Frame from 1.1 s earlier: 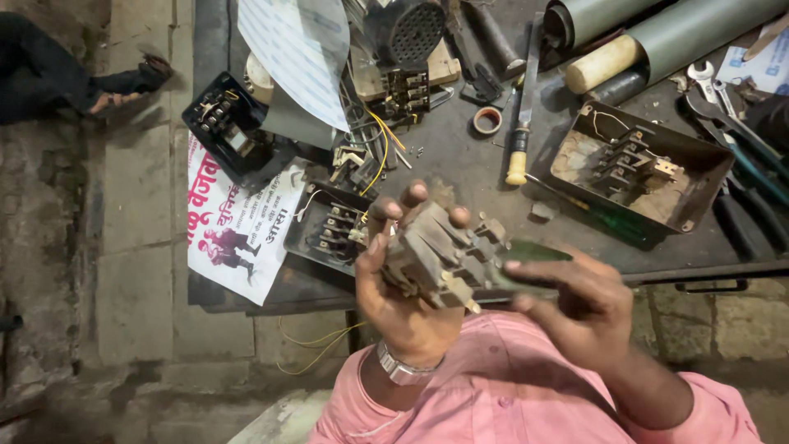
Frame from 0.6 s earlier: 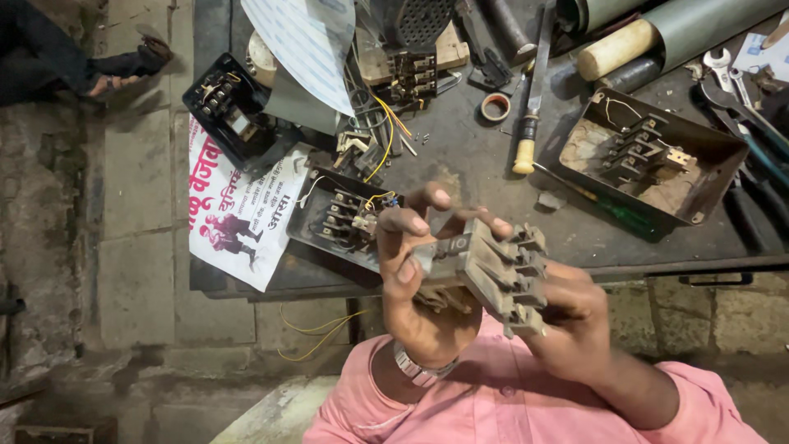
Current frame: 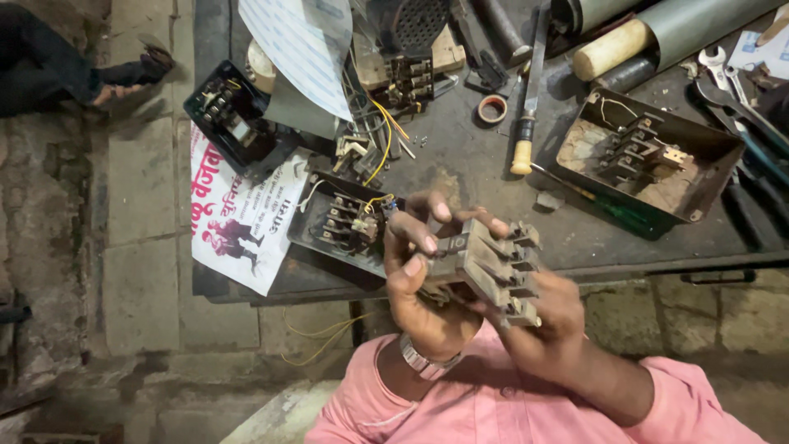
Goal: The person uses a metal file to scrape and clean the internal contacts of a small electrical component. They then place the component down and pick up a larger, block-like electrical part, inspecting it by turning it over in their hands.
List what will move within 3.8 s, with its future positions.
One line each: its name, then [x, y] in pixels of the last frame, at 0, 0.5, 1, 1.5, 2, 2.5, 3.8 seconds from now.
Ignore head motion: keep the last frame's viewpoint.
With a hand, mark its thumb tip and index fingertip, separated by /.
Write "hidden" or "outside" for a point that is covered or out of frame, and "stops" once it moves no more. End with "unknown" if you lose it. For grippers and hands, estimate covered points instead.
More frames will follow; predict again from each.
grey block-like electrical contactor: [478, 269] [470, 256] [473, 256] [471, 246] [463, 240] [456, 240] [466, 251]
left hand: [419, 259]/[426, 247] [409, 249]/[418, 239] [417, 265]/[419, 249] [430, 269]/[422, 250] [425, 259]/[417, 242] [420, 256]/[408, 238] [389, 238]/[401, 212]
right hand: [484, 308]/[480, 289] [486, 301]/[485, 276] [475, 301]/[469, 273] [474, 310]/[463, 284] [480, 305]/[455, 273] [478, 308]/[456, 278] [489, 289]/[487, 267]

